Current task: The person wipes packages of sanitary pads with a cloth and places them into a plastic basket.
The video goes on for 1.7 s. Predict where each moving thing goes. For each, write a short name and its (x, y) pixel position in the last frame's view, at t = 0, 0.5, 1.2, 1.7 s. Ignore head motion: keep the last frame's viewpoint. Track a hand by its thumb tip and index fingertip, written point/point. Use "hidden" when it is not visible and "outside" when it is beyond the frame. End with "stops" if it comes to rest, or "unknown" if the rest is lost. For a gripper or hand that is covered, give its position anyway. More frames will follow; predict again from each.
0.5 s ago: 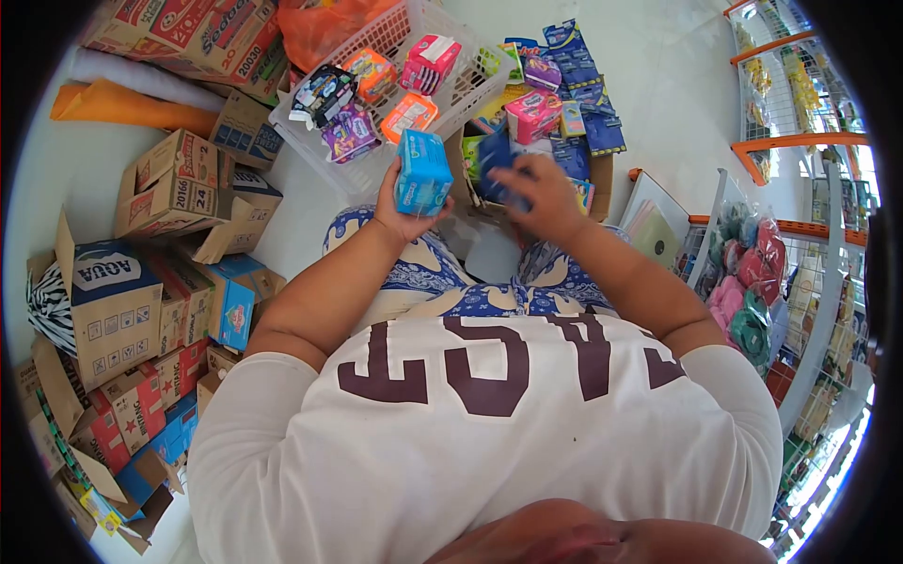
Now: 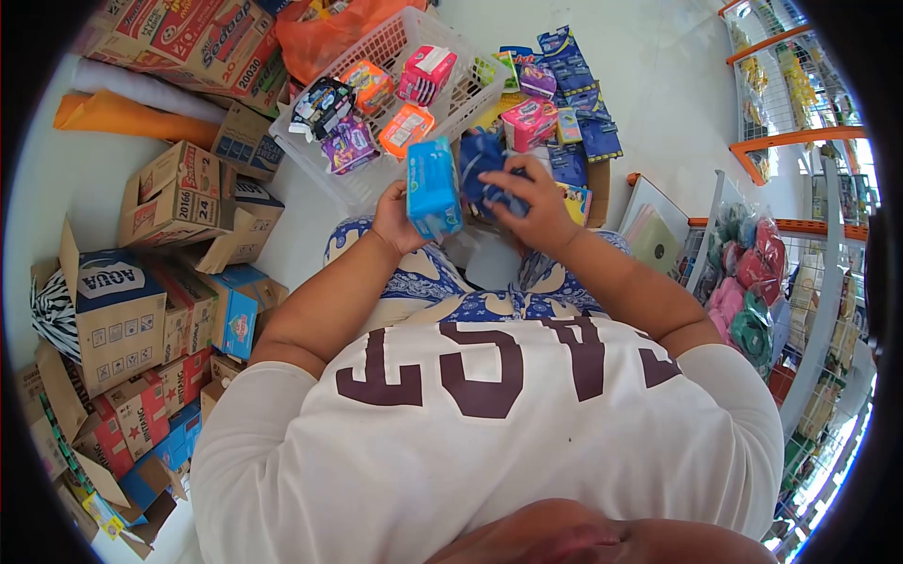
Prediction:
light blue sanitary pad package: (433, 188) (447, 212) (462, 218) (464, 222)
dark blue cloth: (487, 173) (510, 151) (489, 175) (503, 177)
left hand: (399, 164)/(447, 166) (426, 178)/(464, 188) (479, 237)/(460, 176) (474, 234)/(464, 182)
right hand: (493, 208)/(484, 180) (501, 187)/(495, 157) (503, 185)/(492, 165) (503, 182)/(504, 165)

